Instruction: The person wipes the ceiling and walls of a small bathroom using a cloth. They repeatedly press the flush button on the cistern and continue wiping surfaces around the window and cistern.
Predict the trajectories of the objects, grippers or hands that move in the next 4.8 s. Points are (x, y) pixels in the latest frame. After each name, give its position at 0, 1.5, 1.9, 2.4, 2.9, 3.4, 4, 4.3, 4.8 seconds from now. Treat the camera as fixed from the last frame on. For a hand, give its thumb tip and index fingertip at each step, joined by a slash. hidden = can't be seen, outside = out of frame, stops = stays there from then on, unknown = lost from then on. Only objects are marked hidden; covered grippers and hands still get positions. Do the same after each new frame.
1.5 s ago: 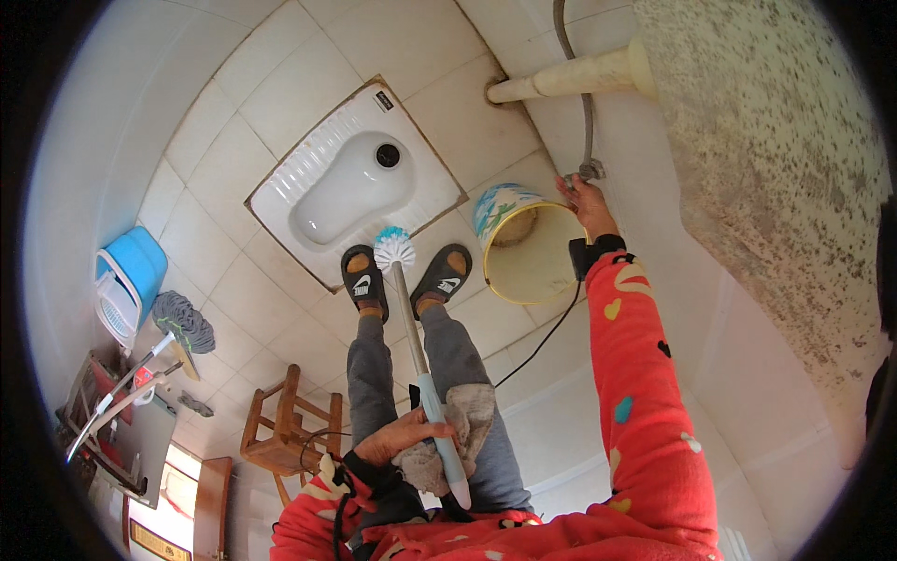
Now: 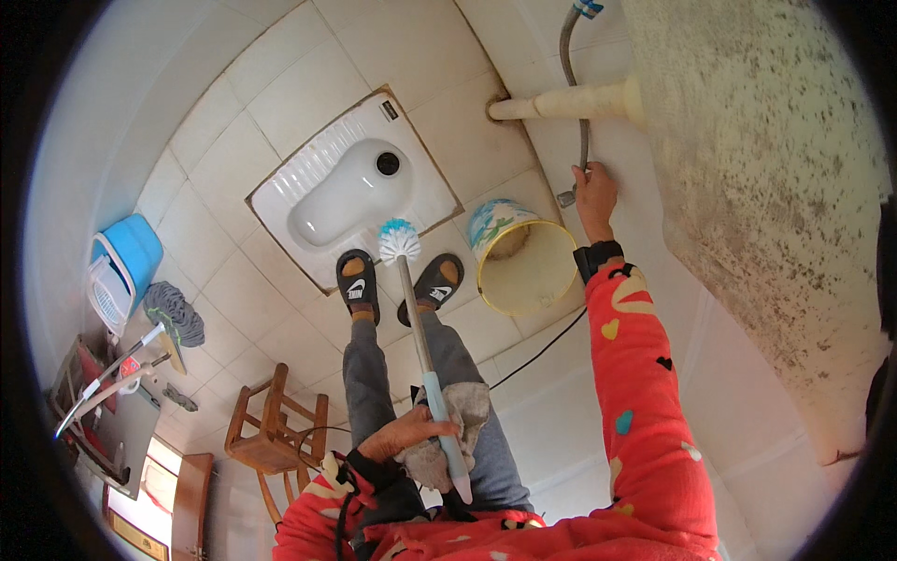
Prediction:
toilet brush with pale blue handle: (421, 348) (571, 481) (579, 542) (598, 516) (650, 497) (676, 521) (609, 405) (578, 365) (564, 387)
gray cleaning cloth: (454, 435) outside hidden hidden (689, 450) (397, 499) (317, 506) (311, 510) (321, 517)
left hand: (455, 429)/(457, 428) (527, 550)/(489, 540) unknown
right hand: (575, 168)/(585, 172) (547, 503)/(542, 475) (586, 539)/(572, 522) (611, 517)/(595, 502) (665, 483)/(648, 479) (666, 514)/(675, 484) (602, 395)/(604, 378) (590, 356)/(582, 346) (606, 314)/(597, 314)

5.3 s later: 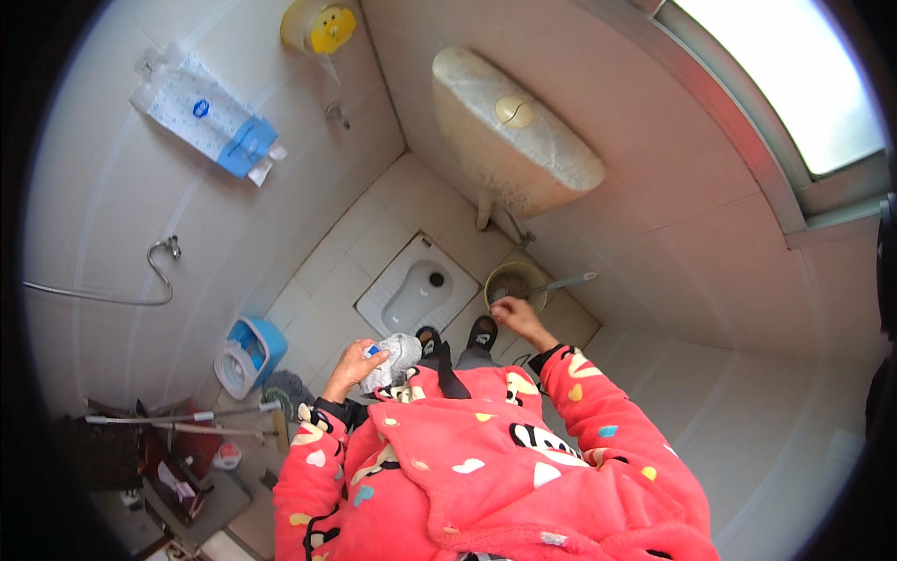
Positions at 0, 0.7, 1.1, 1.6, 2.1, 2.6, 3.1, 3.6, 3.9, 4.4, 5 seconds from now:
gray cleaning cloth: (391, 359) (574, 329) hidden (756, 347) hidden (857, 320) hidden (769, 301) (841, 287) (770, 296) (753, 197)
left hand: (387, 353)/(378, 352) (463, 348)/(484, 316) (464, 330)/(470, 326) (501, 326)/(502, 323) (463, 319)/(465, 318) (469, 321)/(471, 318) (450, 317)/(452, 317) (458, 313)/(461, 314) (449, 305)/(452, 306) (455, 305)/(459, 305) (398, 317)/(404, 318)
right hand: (494, 309)/(493, 307) (585, 351)/(601, 314) unknown

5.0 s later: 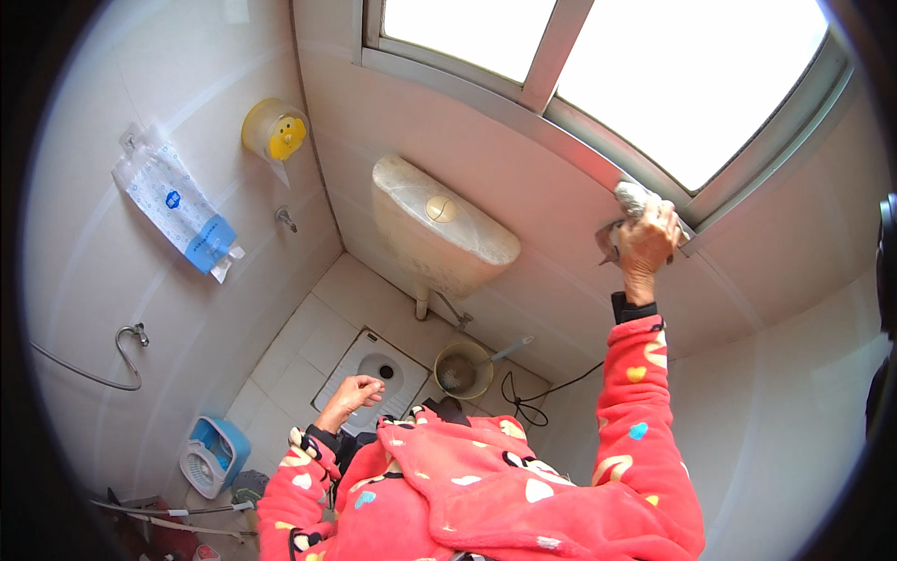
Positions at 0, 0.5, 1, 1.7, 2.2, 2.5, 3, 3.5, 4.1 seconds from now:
gray cleaning cloth: (635, 217) (489, 135) (502, 192) (666, 305) (604, 258) (549, 216) (515, 198) (591, 274) (632, 275)
left hand: (380, 383)/(382, 385) (353, 403)/(358, 404) (358, 411)/(362, 411) (400, 376)/(402, 378) (381, 382)/(384, 384) (373, 400)/(377, 402) (379, 414)/(383, 416) (359, 396)/(364, 399) (352, 388)/(357, 391)
right hand: (638, 216)/(651, 198) (483, 136)/(479, 127) (479, 207)/(478, 201) (661, 315)/(659, 300) (598, 269)/(597, 245) (545, 221)/(539, 205) (521, 206)/(506, 188) (595, 284)/(587, 262) (640, 277)/(641, 254)

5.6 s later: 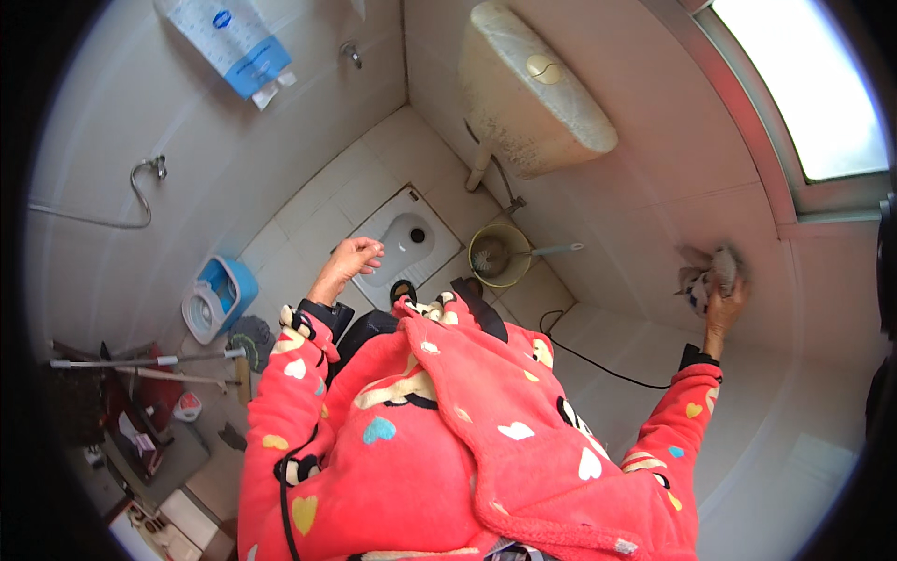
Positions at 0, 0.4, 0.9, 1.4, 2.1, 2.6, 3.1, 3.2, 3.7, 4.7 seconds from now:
gray cleaning cloth: (708, 278) (756, 285) (718, 239) (658, 237) (502, 325) (494, 345) (487, 364) (468, 376) (353, 405) (308, 437)
left hand: (379, 246)/(381, 248) (404, 228)/(406, 231) (391, 231)/(394, 235) (389, 240)/(391, 246) (367, 241)/(370, 244) (408, 223)/(408, 227) (451, 193)/(448, 192) (466, 176)/(464, 170) (488, 313)/(483, 247) (426, 432)/(453, 454)
right hand: (719, 278)/(736, 267) (766, 287)/(787, 286) (711, 248)/(731, 235) (657, 244)/(671, 225) (495, 328)/(510, 327) (498, 351)/(507, 351) (477, 364)/(484, 366) (461, 372)/(468, 375) (346, 405)/(354, 403) (308, 435)/(313, 435)

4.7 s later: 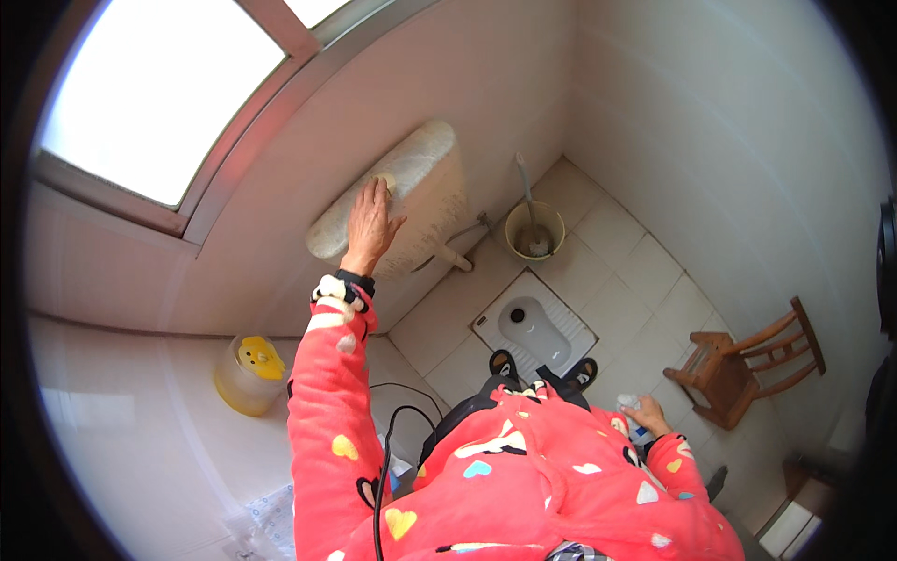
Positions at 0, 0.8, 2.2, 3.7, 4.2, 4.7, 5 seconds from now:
gray cleaning cloth: (632, 412) (613, 429) (599, 416) (572, 437) (559, 440) stops
left hand: (398, 217)/(382, 184) (381, 212)/(367, 185) (360, 206)/(351, 184) (344, 200)/(336, 179) stops
right hand: (622, 410)/(635, 406) (608, 424)/(621, 421) (593, 411)/(604, 410) (569, 434)/(580, 437) (555, 437)/(566, 438) stops

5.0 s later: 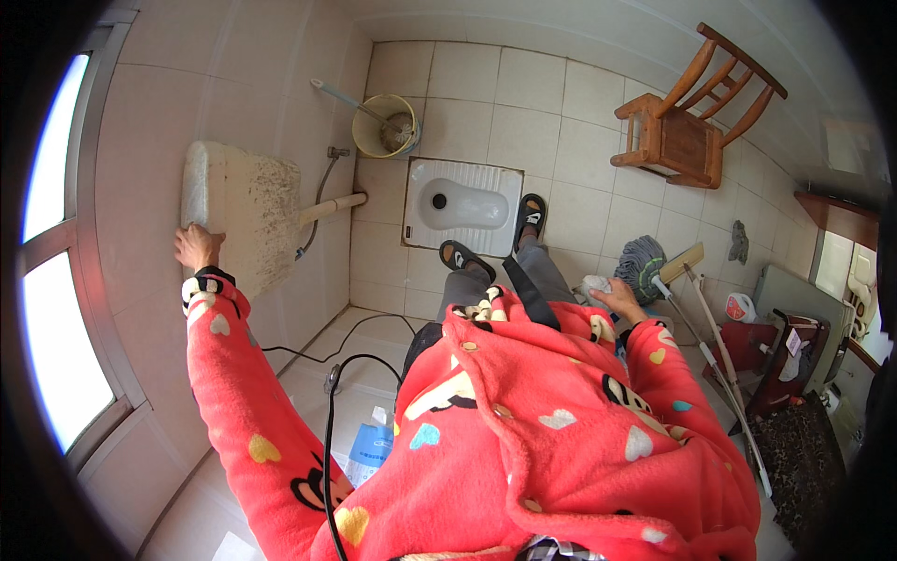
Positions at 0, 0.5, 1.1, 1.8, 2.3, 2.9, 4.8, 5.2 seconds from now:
gray cleaning cloth: (596, 290) (596, 283) (596, 280) (593, 276) (585, 261) (586, 263) (584, 260) hidden
left hand: (219, 238)/(196, 230) (219, 239)/(188, 232) (220, 241)/(191, 233) (220, 245)/(190, 235) (227, 266)/(196, 252) (222, 266)/(193, 245) (435, 280)/(425, 262) (463, 235)/(452, 219)
right hand: (592, 293)/(601, 286) (592, 284)/(600, 278) (592, 281)/(602, 275) (590, 276)/(599, 269) (585, 263)/(593, 252) (583, 264)/(590, 254) (580, 264)/(593, 254) (589, 259)/(590, 242)

